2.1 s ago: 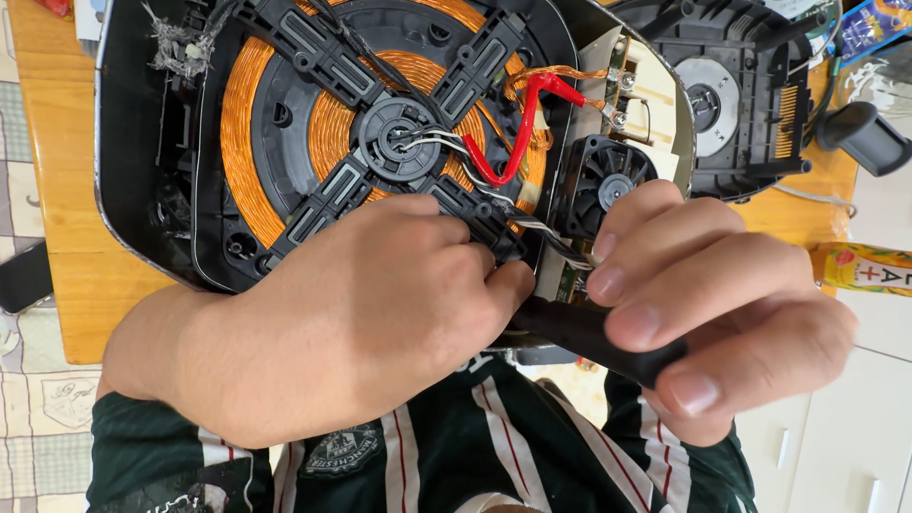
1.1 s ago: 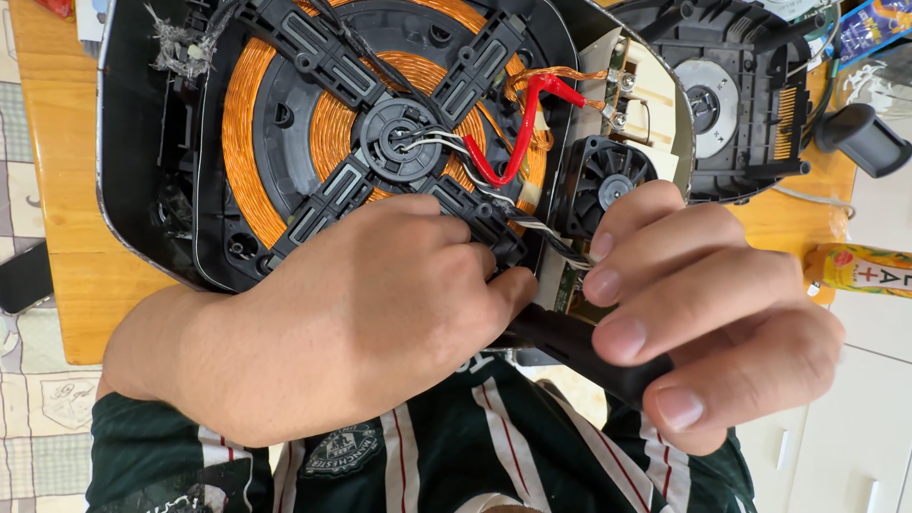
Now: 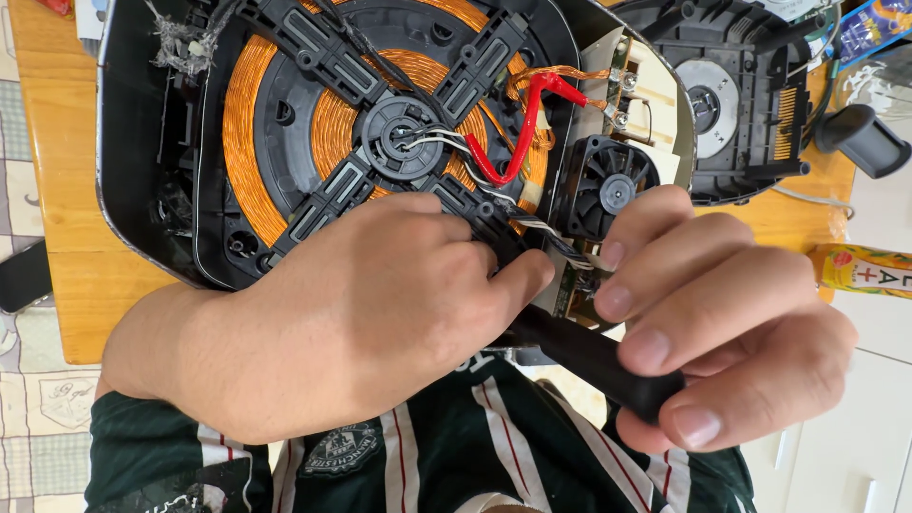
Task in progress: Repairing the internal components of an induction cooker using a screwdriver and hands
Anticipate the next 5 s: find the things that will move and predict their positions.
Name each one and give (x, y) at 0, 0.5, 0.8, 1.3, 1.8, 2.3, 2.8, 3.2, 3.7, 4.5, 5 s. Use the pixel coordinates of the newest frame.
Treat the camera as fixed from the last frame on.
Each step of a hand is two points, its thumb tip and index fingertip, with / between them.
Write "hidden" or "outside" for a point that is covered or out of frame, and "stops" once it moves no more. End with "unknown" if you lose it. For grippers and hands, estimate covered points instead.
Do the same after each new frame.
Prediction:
left hand: (483, 293)/(515, 276) (483, 295)/(511, 282) (477, 298)/(523, 270) (480, 294)/(518, 275) (480, 291)/(501, 289) (482, 290)/(501, 289) (482, 293)/(516, 278) (488, 289)/(498, 293) (481, 295)/(517, 275) stops
right hand: (621, 419)/(689, 433) (683, 433)/(689, 424) (641, 422)/(691, 428) (671, 422)/(692, 430) (683, 419)/(689, 423) (697, 439)/(680, 432) (663, 439)/(681, 431) (700, 424)/(671, 418) (644, 415)/(680, 431) (656, 416)/(684, 432) (635, 425)/(685, 433)

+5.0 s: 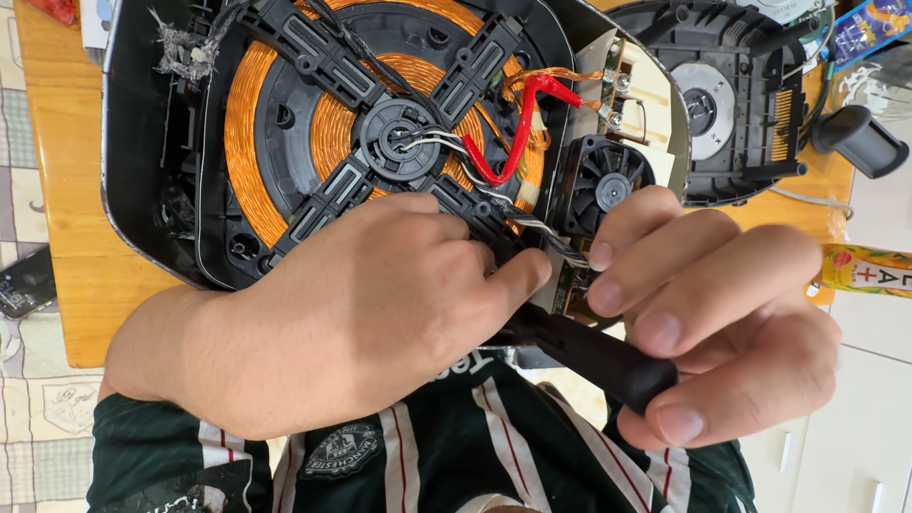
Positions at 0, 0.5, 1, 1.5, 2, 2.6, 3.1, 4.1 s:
left hand: (478, 297)/(514, 276) (478, 296)/(506, 282) (478, 290)/(500, 285) (482, 291)/(495, 293) (478, 294)/(503, 284) (476, 296)/(517, 272) (479, 289)/(510, 277) (483, 293)/(497, 290)
right hand: (630, 420)/(678, 427) (653, 421)/(682, 423) (681, 413)/(682, 419) (697, 410)/(677, 409) (654, 412)/(680, 419) (618, 412)/(677, 422) (672, 419)/(684, 423) (691, 419)/(688, 408)

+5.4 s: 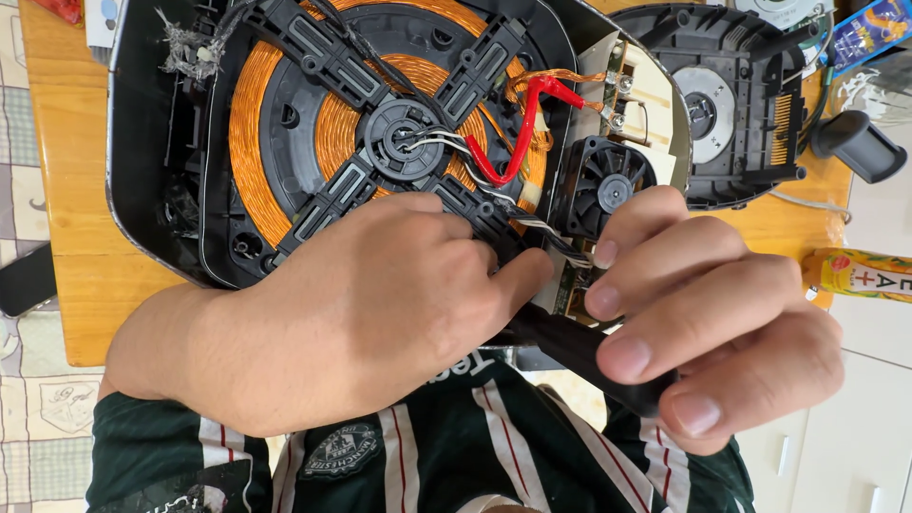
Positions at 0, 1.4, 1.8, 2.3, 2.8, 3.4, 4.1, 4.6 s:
black-handled screwdriver: (573, 346) (540, 412) (573, 387) (572, 371) (572, 375) (568, 372) (567, 372) (563, 365)
left hand: (482, 292)/(497, 291) (493, 292)/(487, 297) (475, 269)/(484, 285) (473, 266)/(494, 273) (470, 261)/(488, 273) (473, 265)/(492, 275) (476, 264)/(497, 273) (480, 266)/(500, 271)
right hand: (681, 417)/(685, 415) (554, 468)/(553, 451) (597, 433)/(616, 442) (619, 469)/(656, 471) (623, 468)/(678, 478) (669, 486)/(656, 485) (661, 459)/(656, 480) (663, 452)/(651, 467)

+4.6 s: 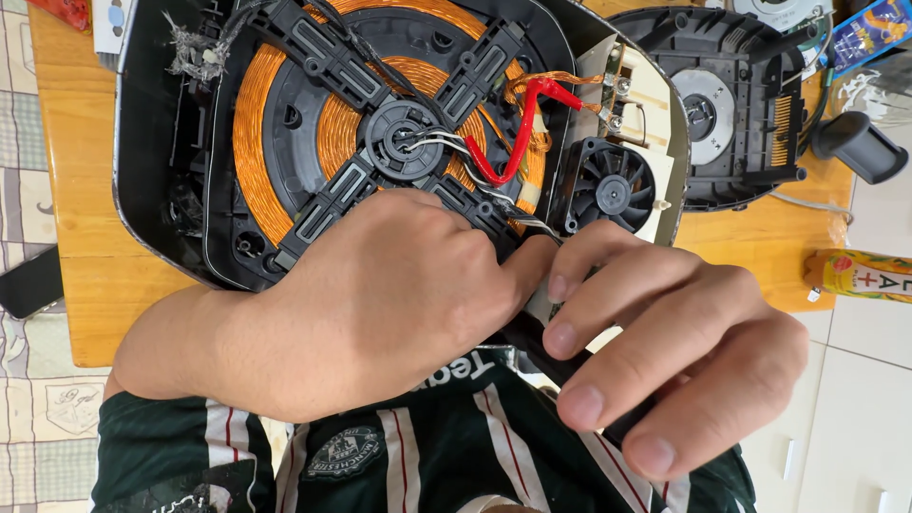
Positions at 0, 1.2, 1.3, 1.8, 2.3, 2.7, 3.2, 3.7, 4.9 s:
right hand: (657, 448)/(646, 464) (663, 435)/(656, 464) (665, 433)/(654, 463) (632, 449)/(660, 464) (630, 445)/(661, 461) (642, 447)/(661, 463) (636, 442)/(666, 461) (637, 458)/(671, 473) (640, 441)/(663, 457)

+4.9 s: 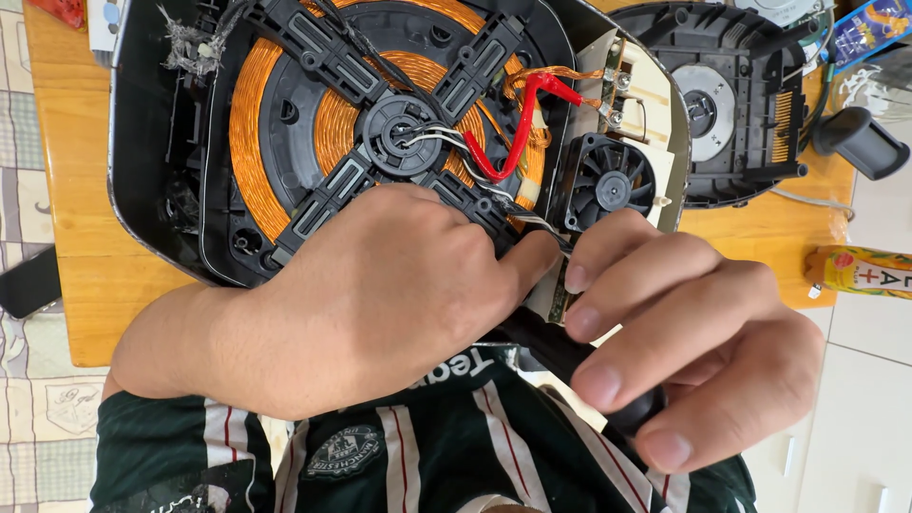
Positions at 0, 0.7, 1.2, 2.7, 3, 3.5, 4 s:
black-handled screwdriver: (563, 356) (573, 341) (568, 338) (574, 347) (566, 336) (568, 337) (575, 342)
left hand: (474, 263)/(491, 270) (468, 266)/(493, 270) (476, 283)/(483, 298) (458, 292)/(430, 332) (454, 287)/(433, 330) stops
right hand: (640, 441)/(663, 457) (676, 414)/(675, 410) (690, 408)/(668, 406) (632, 427)/(672, 430) (675, 398)/(675, 395) (676, 413)/(678, 398) (677, 424)/(684, 412)

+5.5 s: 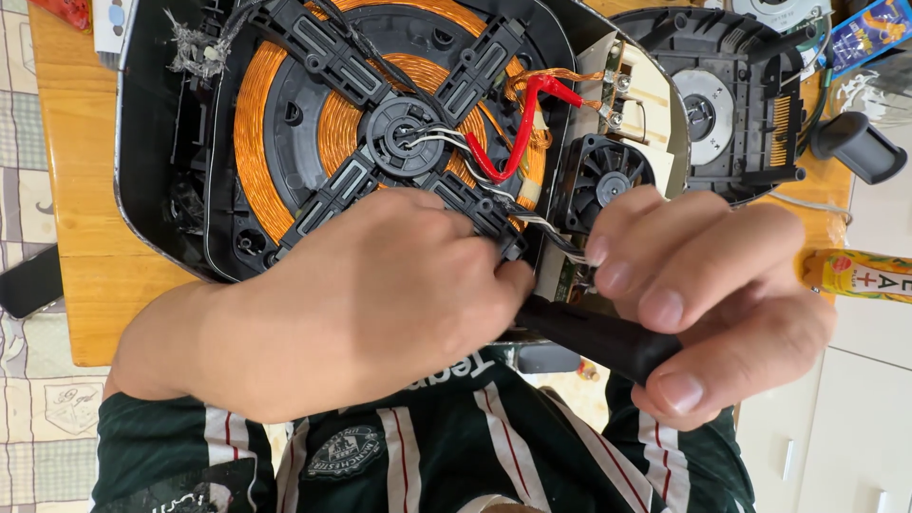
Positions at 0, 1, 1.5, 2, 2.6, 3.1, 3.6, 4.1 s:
black-handled screwdriver: (584, 335) (603, 382) (611, 376) (630, 374) (654, 372) (608, 347) (612, 350) (634, 390)
left hand: (484, 290)/(485, 298) (643, 393)/(670, 421) (646, 377)/(633, 396) (691, 385)/(674, 384) (629, 329)/(577, 342) (546, 296)/(531, 297) (569, 309)/(542, 297) (598, 326)/(593, 321)

